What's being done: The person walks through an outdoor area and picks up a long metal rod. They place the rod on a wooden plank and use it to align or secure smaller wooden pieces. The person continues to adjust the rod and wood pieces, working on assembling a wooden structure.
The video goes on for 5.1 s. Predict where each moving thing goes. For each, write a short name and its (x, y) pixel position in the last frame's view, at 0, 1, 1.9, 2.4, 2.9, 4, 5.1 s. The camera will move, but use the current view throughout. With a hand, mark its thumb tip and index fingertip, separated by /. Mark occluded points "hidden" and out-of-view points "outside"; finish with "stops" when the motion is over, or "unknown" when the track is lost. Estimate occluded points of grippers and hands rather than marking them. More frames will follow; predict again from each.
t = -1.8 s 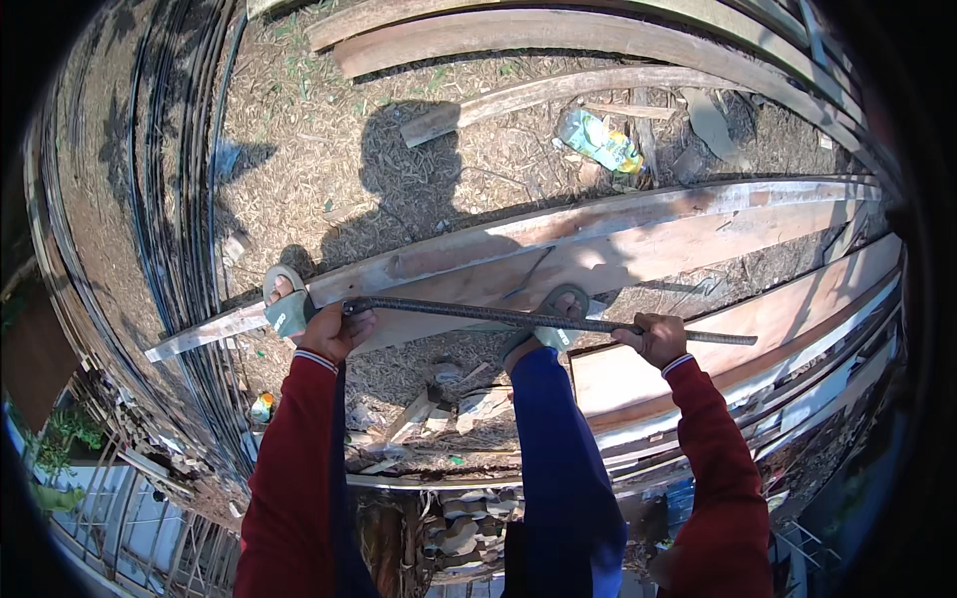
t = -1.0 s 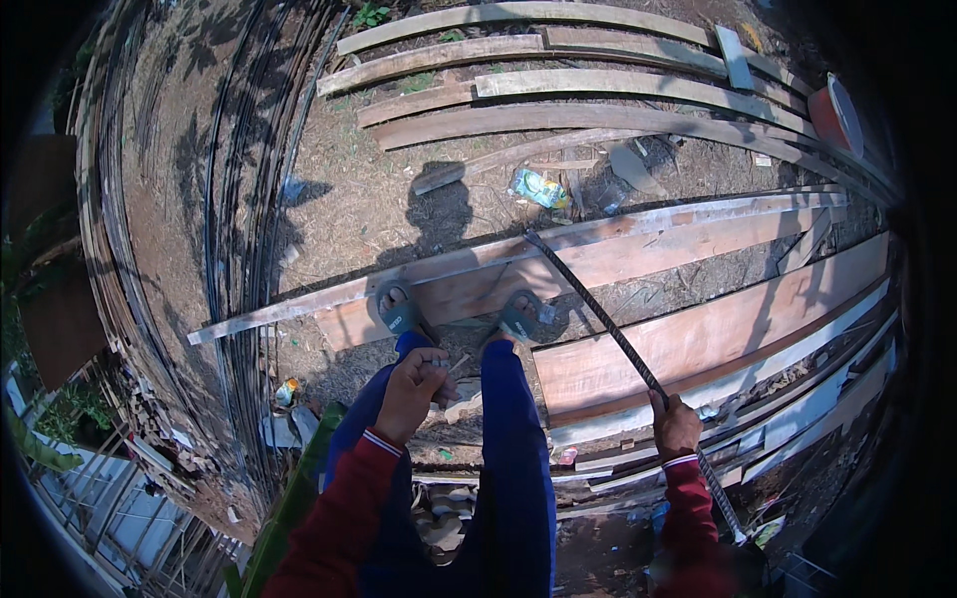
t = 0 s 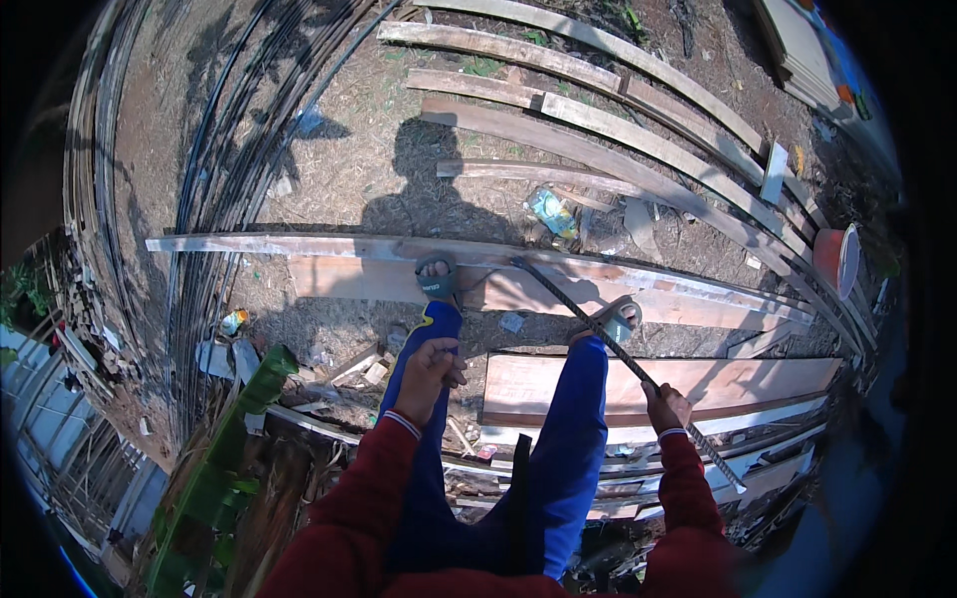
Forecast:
long metal rebar crowbar: (628, 360) (626, 326) (606, 307) (607, 309) (591, 297) stops
left hand: (449, 353)/(456, 345) (532, 360)/(539, 350) (539, 332)/(543, 330) (542, 275)/(543, 290) (551, 273)/(554, 290) stops
right hand: (647, 386)/(661, 397) (654, 345)/(669, 355) (646, 322)/(662, 324) (643, 335)/(656, 339) (637, 321)/(650, 318) (635, 321)/(646, 314) (629, 311)/(638, 307)

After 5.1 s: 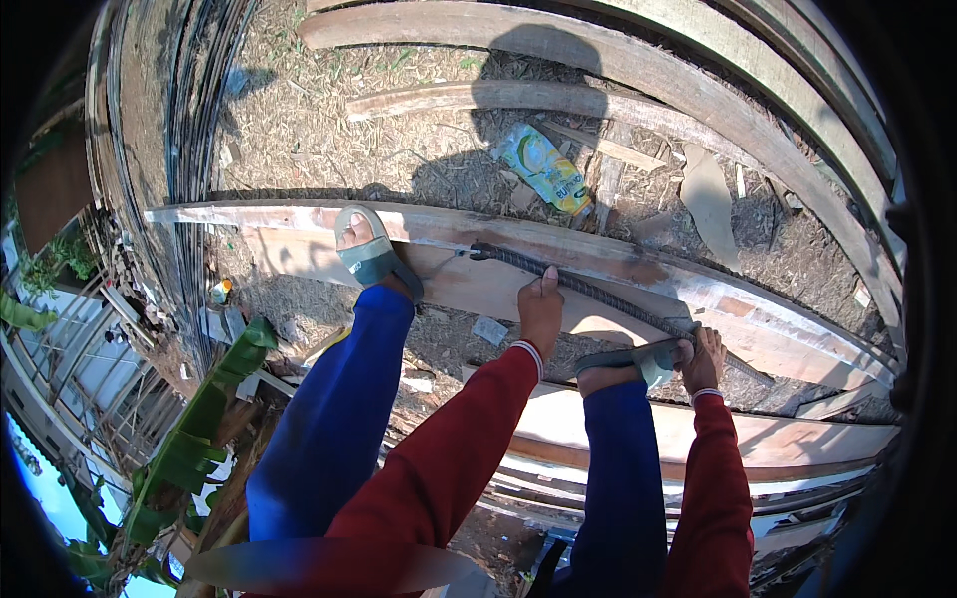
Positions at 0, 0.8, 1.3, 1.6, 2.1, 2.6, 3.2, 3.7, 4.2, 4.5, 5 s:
long metal rebar crowbar: (616, 302) (596, 412) (626, 528) (650, 553) (734, 508) (751, 497) (749, 412) (747, 383) (750, 360) (734, 338) (710, 342)
left hand: (553, 267)/(557, 297) (496, 309)/(528, 337) (449, 264)/(472, 286) (496, 300)/(519, 312) (605, 470)/(624, 452) (597, 466)/(616, 451) (638, 472)/(648, 457) (705, 426)/(697, 440) (754, 335)/(752, 361) (749, 324)/(748, 347) (734, 334)/(733, 353)
right hand: (678, 337)/(694, 331) (656, 485)/(675, 502) (632, 574)/(646, 584) (648, 582)/(646, 589) (728, 540)/(730, 546) (750, 527)/(755, 532) (766, 450)/(772, 455) (761, 410)/(774, 410) (798, 404)/(811, 408) (800, 382)/(820, 373) (779, 388)/(796, 375)

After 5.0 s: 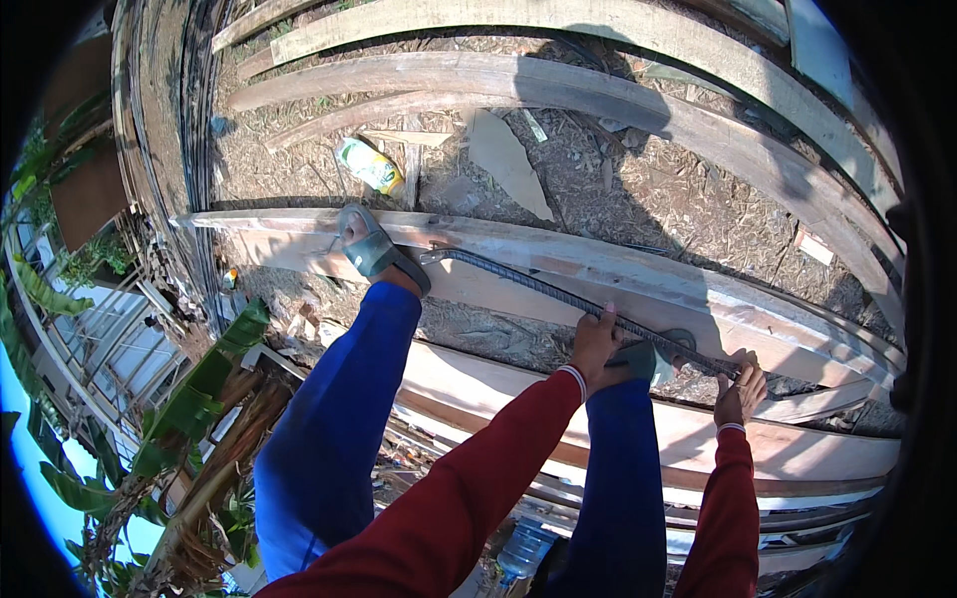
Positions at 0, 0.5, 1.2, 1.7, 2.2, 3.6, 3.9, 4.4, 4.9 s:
long metal rebar crowbar: (601, 312) (623, 352) (558, 461) (550, 442) (555, 527) (390, 312) (440, 336) (439, 448) (618, 383)
short wooden block: (298, 322) (298, 322) (298, 322) (298, 322) (298, 322) (298, 322) (304, 320) (295, 351) (276, 408)
left hand: (611, 299)/(614, 322) (570, 289)/(581, 309) (552, 392)/(553, 407) (414, 412)/(437, 413) (281, 427)/(290, 417) (313, 354)/(304, 339) (308, 324)/(308, 319) (304, 356)/(300, 352) (290, 417)/(291, 410)
right hand: (722, 377)/(746, 363) (738, 451)/(758, 466) outside outside (582, 577)/(562, 582) (374, 384)/(369, 418) (427, 390)/(441, 410) (429, 469)/(443, 478) (628, 530)/(641, 522)

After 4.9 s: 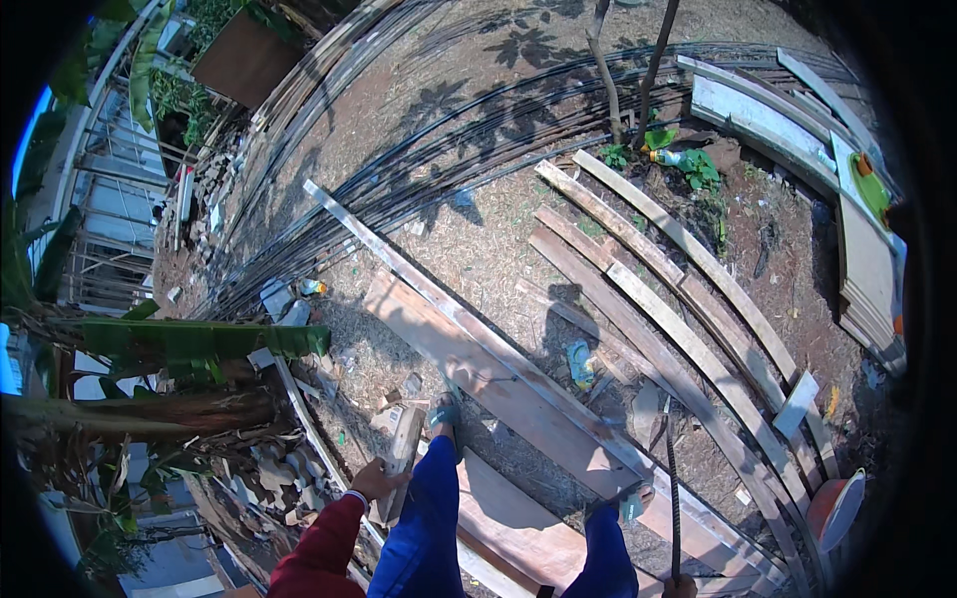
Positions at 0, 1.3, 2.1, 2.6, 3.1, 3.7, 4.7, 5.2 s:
long metal rebar crowbar: (674, 516) (657, 512) (658, 497) (655, 496) (646, 505) (651, 505) (641, 549) (661, 584)
short wooden block: (399, 463) (590, 474) (610, 464) (611, 455) (605, 451) (605, 451) (627, 456) (578, 452)
left hand: (410, 478)/(385, 468) (585, 492)/(578, 464) (599, 481)/(590, 464) (602, 482)/(588, 466) (595, 476)/(582, 459) (598, 478)/(585, 458) (622, 442)/(627, 446) (543, 454)/(541, 456)
right hand: (664, 581)/(666, 580) (699, 586)/(704, 580) (709, 562)/(715, 556) (705, 570)/(712, 558) (686, 569)/(692, 563) (691, 555)/(699, 560) outside outside

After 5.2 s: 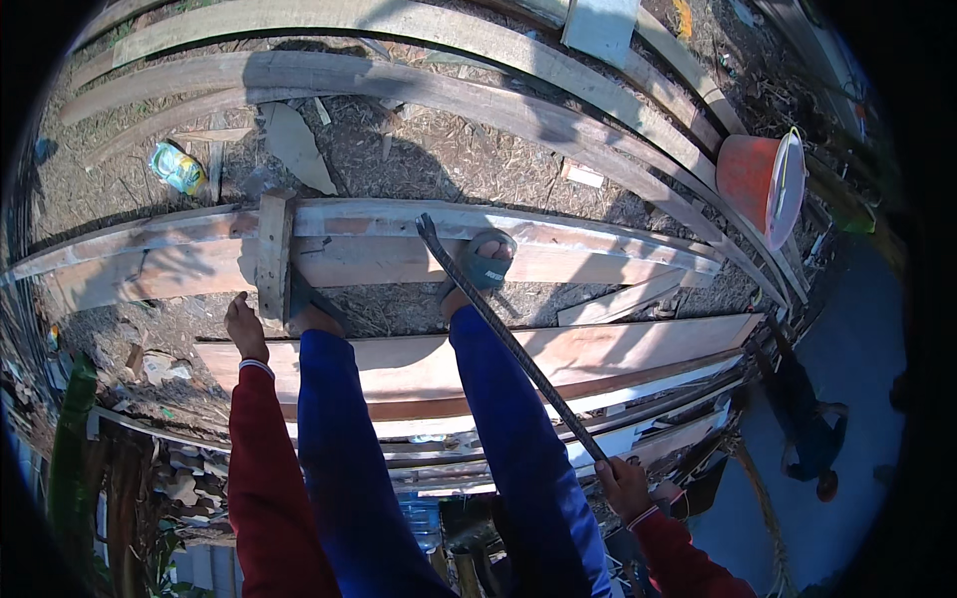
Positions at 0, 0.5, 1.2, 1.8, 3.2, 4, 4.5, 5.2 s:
long metal rebar crowbar: (526, 363) (550, 362) (602, 414) (699, 386) (695, 305) (663, 285) (656, 286) (653, 297)
short wooden block: (274, 257) (269, 258) (390, 319) (519, 417) (579, 270) (568, 255) (571, 271) (571, 271)
left hand: (235, 297)/(245, 294) (292, 294)/(261, 304) (396, 352)/(403, 364) (541, 447)/(519, 445) (584, 302)/(557, 301) (568, 292)/(543, 292) (661, 277)/(661, 285) (649, 284)/(642, 292)
right hand: (599, 465)/(610, 481) (595, 471)/(595, 492) (608, 469)/(594, 478) (710, 434)/(705, 434) (768, 349)/(769, 336) (739, 349)/(742, 343) (732, 342)/(737, 340) (709, 343)/(716, 341)

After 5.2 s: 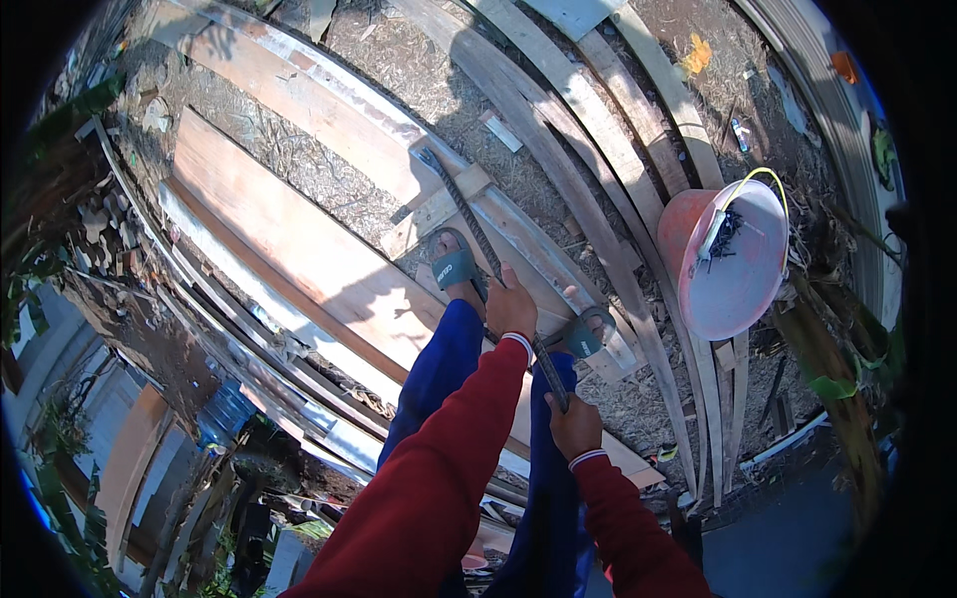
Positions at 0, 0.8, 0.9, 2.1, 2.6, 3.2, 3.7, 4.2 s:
long metal rebar crowbar: (508, 292) (513, 266) (506, 267) (563, 345) (581, 340) (548, 312) (571, 319) (605, 351)
short wooden block: (437, 211) (437, 211) (437, 211) (437, 211) (437, 211) (434, 212) (423, 274) (487, 288)
left hand: (506, 265)/(504, 285) (400, 208)/(418, 220) (397, 165)/(410, 180) (421, 225)/(437, 205) (418, 231)/(424, 213) (444, 254)/(409, 239) (412, 321)/(385, 305) (469, 328)/(450, 304)
right hand: (550, 398)/(563, 409) (588, 356)/(592, 350) (585, 357)/(588, 353) (600, 455)/(608, 467) (620, 413)/(626, 413) (604, 390)/(607, 387) (622, 403)/(628, 409) (652, 438)/(665, 455)

